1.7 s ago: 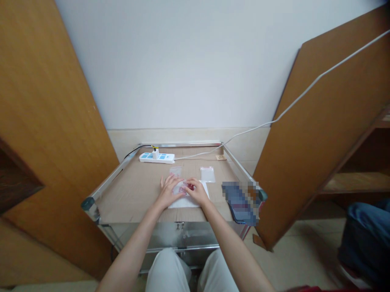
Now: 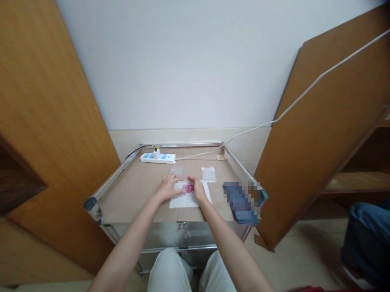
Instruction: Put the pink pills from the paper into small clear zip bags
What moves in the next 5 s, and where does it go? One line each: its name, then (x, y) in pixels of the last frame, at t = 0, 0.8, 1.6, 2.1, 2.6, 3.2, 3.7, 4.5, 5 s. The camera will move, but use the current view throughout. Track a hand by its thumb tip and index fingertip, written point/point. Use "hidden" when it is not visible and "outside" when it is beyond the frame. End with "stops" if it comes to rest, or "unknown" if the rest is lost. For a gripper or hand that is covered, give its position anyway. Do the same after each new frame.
left hand: (185, 193)/(184, 180) (189, 194)/(190, 182) (186, 185)/(183, 174) (179, 179)/(176, 175) (188, 189)/(181, 176) (186, 189)/(182, 176) (185, 189)/(184, 177) (189, 192)/(188, 181) (189, 193)/(190, 182)
right hand: (196, 177)/(188, 177) (194, 178)/(186, 179) (188, 180)/(186, 185) (190, 180)/(189, 182) (190, 180)/(188, 184) (190, 182)/(187, 181) (185, 184)/(183, 185) (198, 176)/(190, 177) (196, 177)/(188, 179)

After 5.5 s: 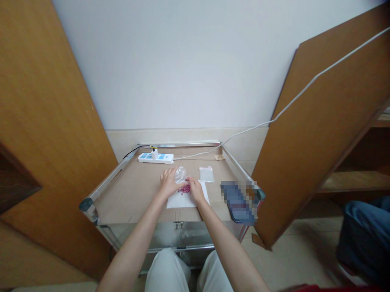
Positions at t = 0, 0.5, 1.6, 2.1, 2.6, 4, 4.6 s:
small clear zip bag: (180, 176) (180, 184) (180, 191) (180, 194) (180, 195) (181, 192) (181, 191)
left hand: (186, 183)/(180, 167) (176, 178)/(172, 172) (179, 184)/(181, 184) (180, 185)/(181, 184) (180, 185)/(181, 183) (179, 184)/(181, 184) (171, 180)/(174, 178)
right hand: (190, 177)/(185, 180) (189, 178)/(186, 180) (185, 182)/(182, 183) (183, 184)/(182, 184) (184, 184)/(182, 185) (185, 182)/(182, 184) (185, 185)/(184, 182)

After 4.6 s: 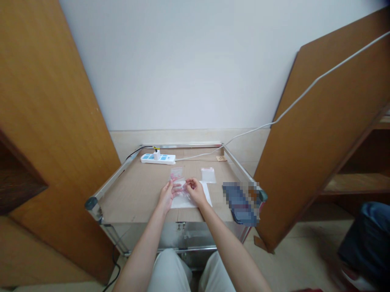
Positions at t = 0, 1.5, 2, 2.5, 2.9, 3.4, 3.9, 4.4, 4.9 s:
small clear zip bag: (183, 191) (205, 173) (209, 175) stops
left hand: (173, 180)/(176, 179) (175, 184)/(176, 183) (173, 182)/(172, 179) (178, 180)/(178, 177) (168, 172)/(167, 171) (167, 173)/(166, 173) (169, 172)/(167, 173) (175, 175)/(172, 175) (175, 179)/(170, 178)
right hand: (188, 186)/(186, 182) (206, 174)/(203, 169) (200, 181)/(195, 178) (198, 181)/(194, 179) (199, 181)/(195, 179) (199, 182)/(194, 179) (198, 182)/(194, 179) (195, 179)/(191, 180) (192, 181)/(189, 185)

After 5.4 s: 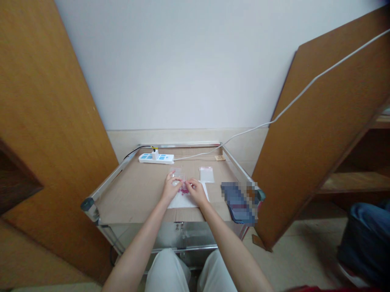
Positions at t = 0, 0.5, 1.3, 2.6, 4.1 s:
left hand: (182, 181)/(182, 181) (182, 183)/(183, 183) (181, 185)/(181, 186) (185, 192)/(185, 175) (184, 193)/(184, 180)
right hand: (187, 183)/(184, 187) (186, 185)/(184, 188) (188, 185)/(189, 188) (184, 187)/(184, 179) (198, 178)/(193, 174)

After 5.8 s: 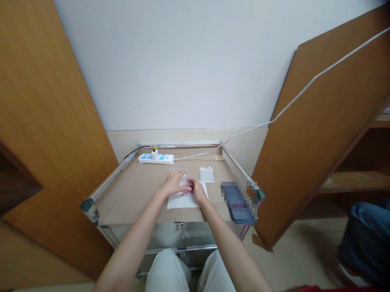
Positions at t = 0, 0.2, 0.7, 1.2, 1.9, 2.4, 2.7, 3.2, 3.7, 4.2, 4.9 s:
small clear zip bag: (184, 182) (182, 181) (181, 187) (182, 191) (182, 195) (181, 196) (181, 197) (182, 196) (182, 195) (181, 190) (189, 176)
left hand: (189, 188)/(187, 174) (183, 176)/(182, 170) (178, 179)/(175, 175) (181, 184)/(181, 182) (181, 185)/(183, 184) (181, 186)/(183, 185) (182, 187)/(183, 186) (180, 185)/(184, 184) (179, 183)/(185, 182) (176, 181)/(180, 180) (166, 181)/(168, 180)
right hand: (194, 180)/(186, 180) (194, 179)/(187, 180) (189, 183)/(188, 183) (188, 182)/(187, 183) (187, 184)/(185, 185) (185, 186)/(184, 185) (185, 187)/(184, 187) (186, 183)/(184, 185) (188, 182)/(186, 185) (189, 183)/(188, 180) (197, 177)/(195, 174)

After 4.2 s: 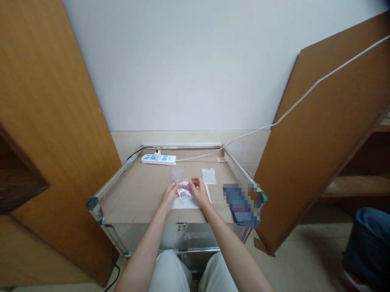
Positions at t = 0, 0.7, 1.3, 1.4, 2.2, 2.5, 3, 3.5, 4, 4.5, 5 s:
small clear zip bag: (184, 191) (191, 177) (207, 175) stops
small clear zip bag: (177, 174) (177, 174) (177, 174) (177, 174) (177, 174) (177, 174) (177, 174) (177, 174) (177, 174) (172, 166) (184, 178)
left hand: (179, 182)/(183, 181) (169, 182)/(171, 181) (171, 185)/(171, 183) (171, 184)/(171, 183) (172, 184)/(171, 183) (173, 185)/(172, 184) (172, 185)/(172, 183) (177, 180)/(177, 176) (176, 179)/(177, 177) (168, 169)/(168, 167) (175, 176)/(173, 172)
right hand: (191, 183)/(190, 181) (200, 178)/(197, 175) (214, 176)/(210, 171) (213, 176)/(211, 171) (200, 180)/(198, 179) (199, 180)/(196, 180) (199, 178)/(195, 178) stops

